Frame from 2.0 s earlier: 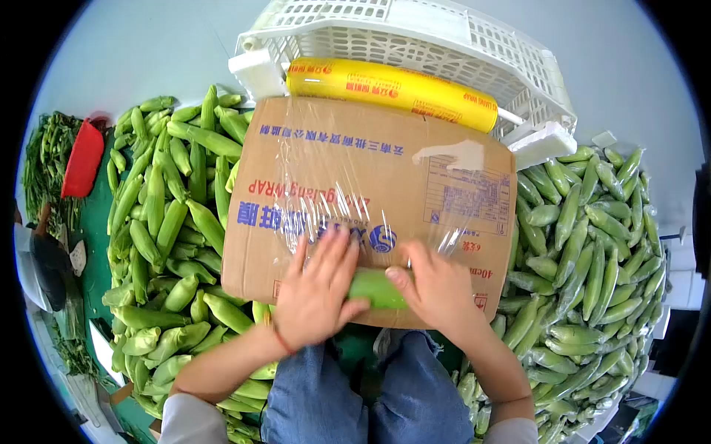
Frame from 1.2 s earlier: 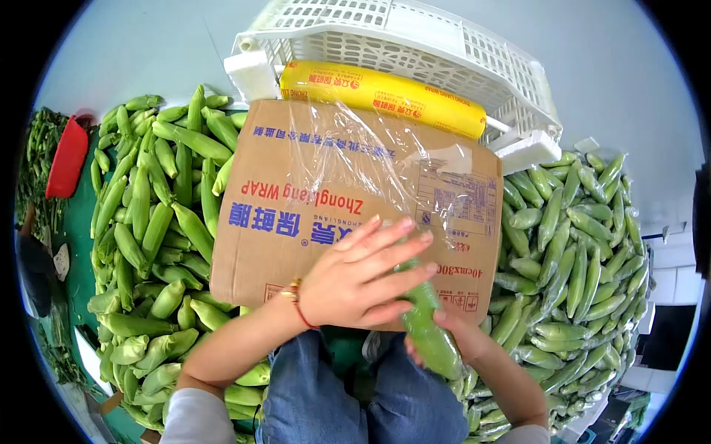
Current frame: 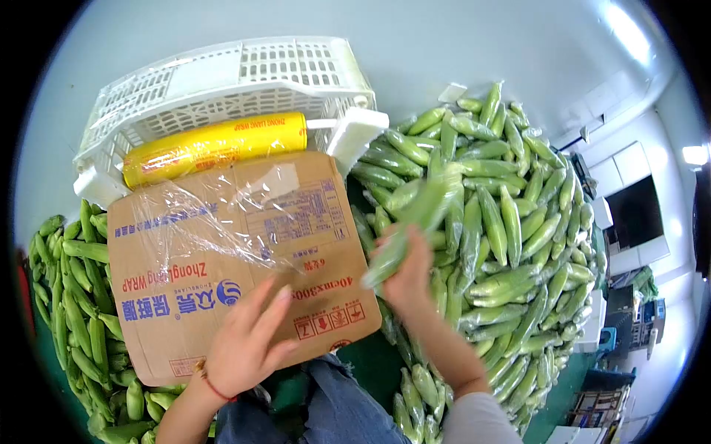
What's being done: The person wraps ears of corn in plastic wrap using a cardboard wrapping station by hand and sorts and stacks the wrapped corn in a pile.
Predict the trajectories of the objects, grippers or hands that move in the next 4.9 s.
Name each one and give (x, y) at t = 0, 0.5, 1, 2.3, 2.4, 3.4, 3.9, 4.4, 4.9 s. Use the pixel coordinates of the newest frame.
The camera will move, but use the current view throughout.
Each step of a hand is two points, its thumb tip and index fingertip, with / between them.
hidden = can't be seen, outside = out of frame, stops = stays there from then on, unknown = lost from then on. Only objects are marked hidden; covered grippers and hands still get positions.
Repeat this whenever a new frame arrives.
ear of corn: hidden hidden hidden (98, 326) (176, 331) (216, 304) (227, 315) (215, 290) (266, 377)
left hand: (283, 341)/(281, 291) (171, 304)/(152, 270) (178, 399)/(176, 397) (123, 376)/(80, 339) (166, 373)/(145, 339) (185, 285)/(187, 279) (201, 292)/(177, 258) (203, 251)/(183, 216) (221, 243)/(220, 227)
right hand: (413, 226)/(395, 227) (309, 260)/(310, 241) (335, 333)/(334, 332) (331, 332)/(330, 328) (324, 340)/(323, 336) (238, 294)/(245, 276) (238, 329)/(226, 290) (234, 300)/(208, 269) (299, 397)/(271, 359)

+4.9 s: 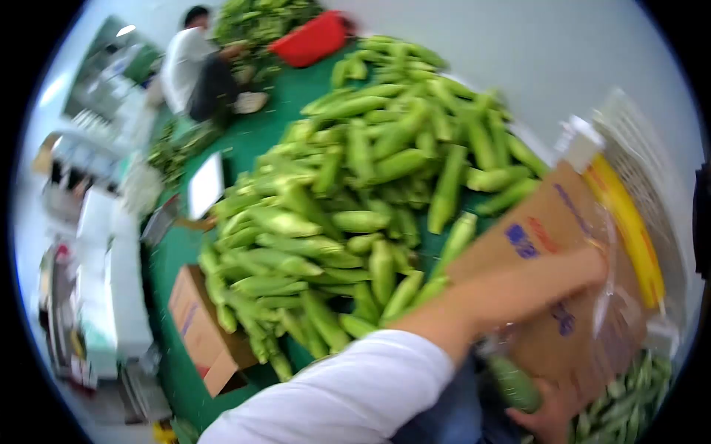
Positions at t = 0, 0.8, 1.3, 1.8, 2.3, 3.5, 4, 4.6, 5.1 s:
ear of corn: (513, 383) (572, 343) (590, 414) hidden hidden hidden hidden hidden hidden
ear of corn: hidden hidden hidden hidden hidden (568, 357) (563, 330) (555, 354) (553, 337)
left hand: (597, 299)/(602, 288) (572, 278)/(573, 272) (535, 399)/(548, 381) (541, 365)/(573, 356) (574, 257)/(578, 253) (536, 361)/(573, 356) (491, 329)/(506, 316) (543, 357)/(573, 314) (575, 307)/(608, 278)
right hand: (506, 414)/(534, 382) (553, 387)/(586, 357) unknown

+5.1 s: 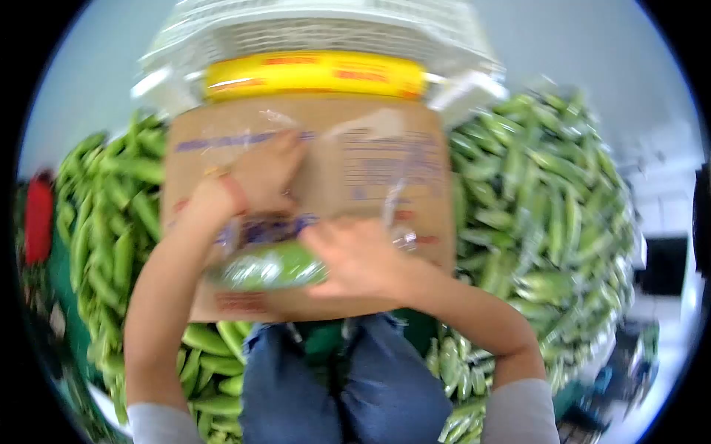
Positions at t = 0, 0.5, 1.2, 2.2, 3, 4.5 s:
ear of corn: (283, 266) (351, 298) (462, 442) (606, 291) (624, 248) hidden
left hand: (288, 207)/(299, 141) (309, 236)/(292, 173) (303, 353)/(321, 371) (577, 294)/(591, 273) (597, 256)/(607, 242) (601, 193)/(588, 168)
right hand: (310, 289)/(317, 245) (344, 268)/(309, 313) unknown

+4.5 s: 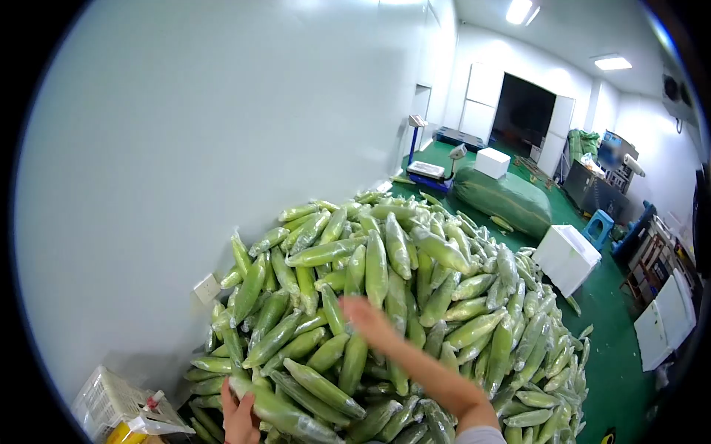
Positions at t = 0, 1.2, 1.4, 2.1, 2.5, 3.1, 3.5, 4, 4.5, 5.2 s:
wrapped ear of corn: (283, 413) (420, 254) (433, 222) hidden hidden hidden hidden hidden hidden hidden
wrapped ear of corn: hidden hidden hidden (420, 221) (444, 257) (444, 257) (444, 257) (444, 257) (444, 257) hidden
wrapped ear of corn: (396, 302) (396, 302) (396, 302) (396, 302) (389, 303) (478, 253) hidden hidden hidden hidden
wrapped ear of corn: hidden hidden hidden hidden (442, 294) (442, 294) (442, 294) (440, 294) (434, 277) hidden
left hand: (249, 393)/(231, 377) (226, 429)/(219, 417) (219, 436)/(211, 425) outside/(217, 434) (265, 432)/(259, 418) (360, 375)/(358, 357) (289, 408)/(286, 393) (284, 420)/(279, 406) (253, 427)/(248, 417) (258, 435)/(253, 424)
right hand: (344, 313)/(341, 303) (412, 262)/(426, 245) (430, 216)/(436, 210) (426, 230)/(428, 226) (387, 313)/(397, 285) (488, 250)/(481, 250) (416, 294)/(432, 274) (429, 300)/(453, 286) (424, 278)/(443, 279) (366, 286)/(389, 262)

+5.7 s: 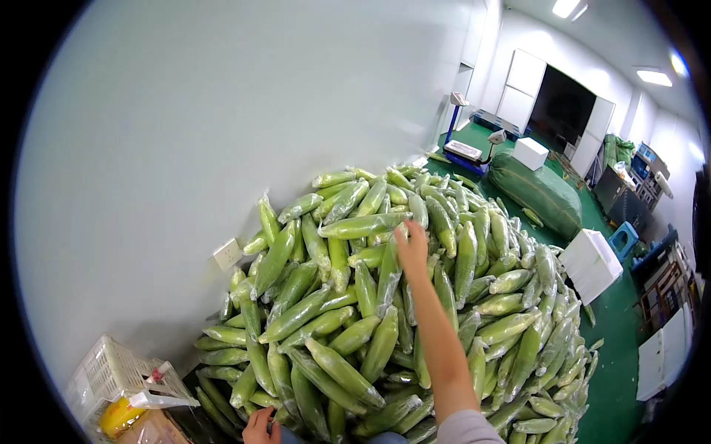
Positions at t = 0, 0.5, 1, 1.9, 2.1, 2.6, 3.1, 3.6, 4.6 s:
wrapped ear of corn: (389, 275) (398, 239) (411, 213) hidden hidden hidden hidden hidden hidden
wrapped ear of corn: hidden hidden (410, 279) (528, 244) hidden hidden hidden hidden hidden
wrapped ear of corn: (545, 270) (545, 270) (545, 270) (545, 270) (544, 263) (533, 244) hidden hidden hidden
left hand: (276, 422)/(270, 409) (273, 424)/(268, 412) (275, 420)/(271, 408) (279, 414)/(278, 406) (281, 416)/(279, 404) (277, 419)/(274, 406) (281, 419)/(275, 406) (283, 420)/(279, 408) (372, 401)/(373, 383)
right hand: (396, 233)/(408, 220) (389, 255)/(409, 237) (403, 258)/(418, 242) (523, 248)/(539, 240) (539, 275)/(556, 265) (526, 236)/(526, 231) (517, 287)/(523, 278) (528, 274)/(536, 265) (435, 324)/(448, 297)

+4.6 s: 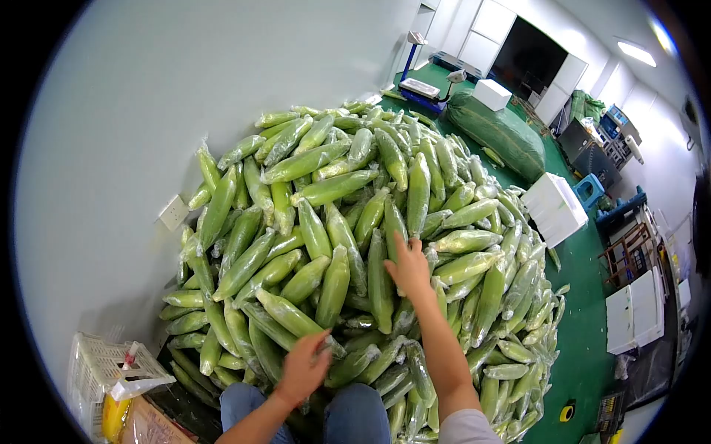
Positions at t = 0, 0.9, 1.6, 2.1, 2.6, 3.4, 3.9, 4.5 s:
bunch of wrapped corn ears: (389, 261) (408, 259) hidden hidden hidden hidden hidden hidden
bunch of wrapped corn ears: (339, 269) (339, 269) (339, 269) (339, 259) (370, 252) hidden hidden hidden
left hand: (327, 353)/(325, 334) (386, 304)/(368, 266) (287, 356)/(276, 335) (343, 305)/(315, 280) (356, 261)/(333, 232) unknown
right hand: (388, 264)/(400, 233) (440, 277)/(411, 260) (358, 211)/(363, 210) (348, 250)/(344, 257) (399, 269)/(369, 260) unknown

